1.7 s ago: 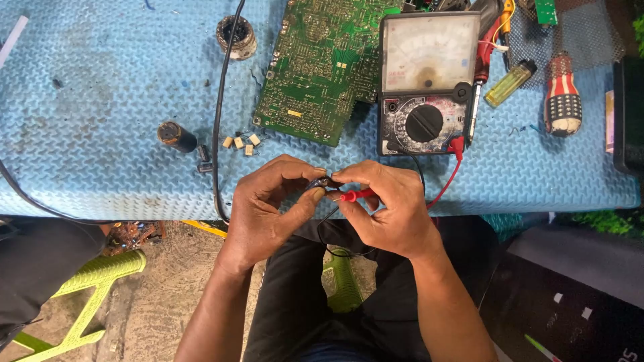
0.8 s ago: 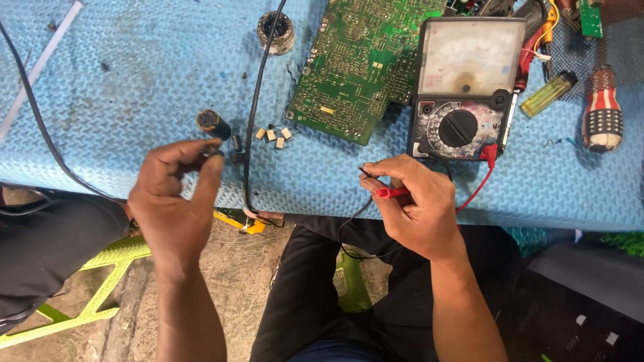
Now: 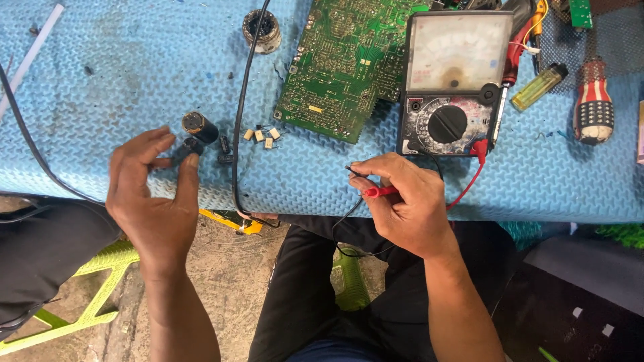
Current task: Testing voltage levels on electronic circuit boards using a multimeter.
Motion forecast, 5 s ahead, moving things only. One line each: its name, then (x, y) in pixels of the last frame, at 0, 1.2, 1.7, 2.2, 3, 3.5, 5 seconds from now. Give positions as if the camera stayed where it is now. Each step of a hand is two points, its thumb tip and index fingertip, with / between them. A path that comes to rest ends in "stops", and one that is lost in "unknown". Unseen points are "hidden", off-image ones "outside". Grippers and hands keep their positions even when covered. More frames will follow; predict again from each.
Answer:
small black capacitor: (226, 159) (267, 170) (344, 172) (344, 163) (343, 172) stops
left hand: (189, 150)/(170, 141) (277, 181)/(279, 174) (350, 180)/(345, 166) (349, 173)/(345, 158) (353, 184)/(342, 167) (350, 183)/(339, 168) (348, 179)/(340, 162)

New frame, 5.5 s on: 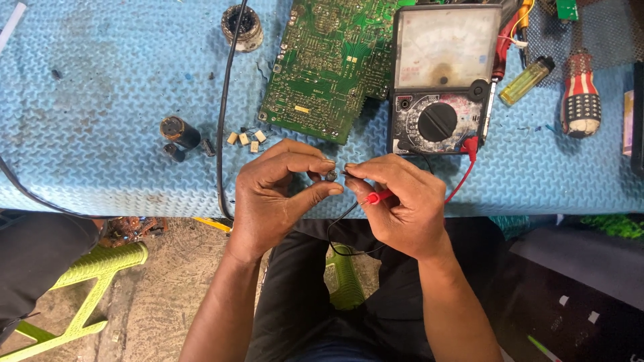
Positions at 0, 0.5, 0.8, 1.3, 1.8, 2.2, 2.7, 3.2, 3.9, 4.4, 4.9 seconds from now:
red multimeter probe: (378, 196) (378, 198) (377, 198) (378, 198) (386, 195) (367, 184) (355, 181) (356, 182) (367, 191) (377, 187) (375, 185)
left hand: (341, 189)/(330, 170) (345, 193)/(334, 175) (344, 194)/(334, 174) (346, 193)/(334, 175) (346, 191)/(336, 173) (345, 189)/(334, 173) (344, 186)/(333, 172) (344, 187)/(334, 173) (342, 187)/(331, 175) (340, 181)/(333, 156) (339, 181)/(335, 165)
right hand: (352, 179)/(351, 174) (356, 179)/(350, 175) (356, 179)/(352, 177) (356, 180)/(351, 177) (356, 193)/(357, 174) (366, 185)/(356, 176) (355, 183)/(349, 175) (354, 183)/(351, 177) (352, 190)/(348, 180) (354, 175)/(355, 170) (362, 172)/(354, 170)

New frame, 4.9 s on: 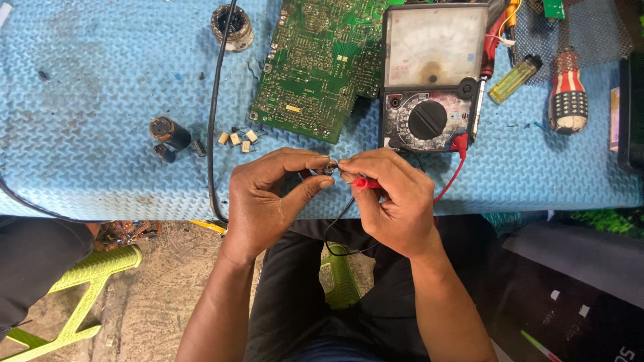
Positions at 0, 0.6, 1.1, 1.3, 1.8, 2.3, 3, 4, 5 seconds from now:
small black capacitor: (325, 170) (325, 170) (325, 170) (325, 171) (325, 169) (325, 170) (325, 171) (325, 171) (241, 163)
red multimeter probe: (366, 183) (366, 184) (366, 184) (365, 184) (364, 179) (355, 178) (354, 176) (354, 176) (361, 178)
left hand: (330, 180)/(326, 164) (331, 180)/(327, 163) (330, 178)/(326, 163) (330, 179)/(326, 167) (329, 177)/(325, 166) (329, 177)/(325, 168) (327, 174)/(324, 160) (325, 175)/(324, 161) (253, 170)/(240, 157)

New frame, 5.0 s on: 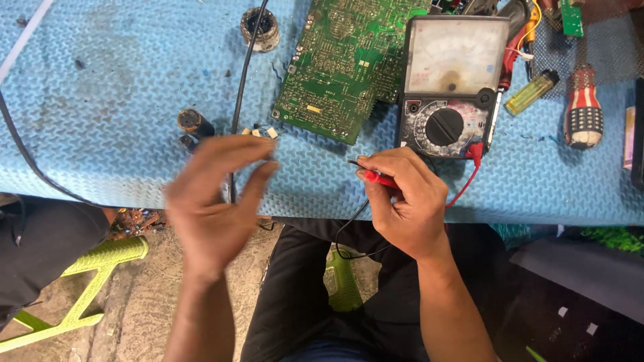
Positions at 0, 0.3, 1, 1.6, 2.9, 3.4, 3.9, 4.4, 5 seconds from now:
small black capacitor: (268, 156) (146, 120) (171, 148) hidden hidden hidden (193, 139) stops
small black capacitor: (224, 141) (224, 141) (224, 141) (224, 141) hidden hidden (309, 168) (346, 162) (345, 169)
left hand: (277, 165)/(267, 151) (154, 119)/(137, 110) (165, 134)/(167, 115) (203, 141)/(207, 145) (209, 137)/(226, 141) (220, 142)/(217, 148) (315, 173)/(315, 159) (349, 171)/(346, 160) (347, 173)/(347, 159)

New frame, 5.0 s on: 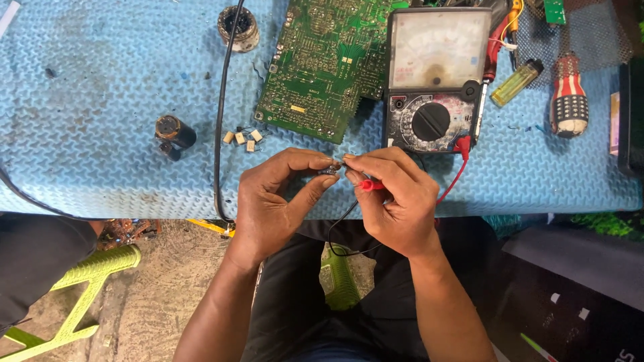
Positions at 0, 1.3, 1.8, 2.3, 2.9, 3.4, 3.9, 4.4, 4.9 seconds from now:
red multimeter probe: (371, 185) (367, 188) (368, 188) (357, 179) (351, 176) (351, 178) (360, 181) stops
left hand: (330, 175)/(329, 161) (328, 173)/(329, 161) (320, 170)/(326, 159) (320, 169)/(328, 159) (322, 171)/(327, 161) (322, 171)/(327, 162) (323, 172)/(330, 158) (315, 170)/(330, 158) (320, 177)/(327, 158)
right hand: (352, 167)/(345, 162) (349, 170)/(345, 166) (345, 174)/(343, 168) (358, 181)/(341, 166) (350, 174)/(338, 165) (348, 176)/(338, 169) (349, 172)/(344, 168) stops

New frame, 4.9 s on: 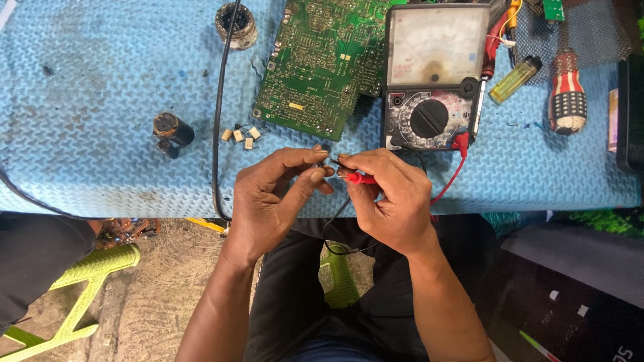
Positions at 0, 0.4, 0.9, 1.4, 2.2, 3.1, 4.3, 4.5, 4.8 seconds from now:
red multimeter probe: (360, 179) (361, 179) (362, 179) (362, 179) (361, 179) (360, 179) (346, 171) stops
right hand: (344, 167)/(339, 161) (343, 167)/(340, 163) (345, 165)/(341, 160) (347, 167)/(342, 163) (344, 167)/(341, 162) (344, 166)/(338, 162) (341, 173)/(329, 153) stops

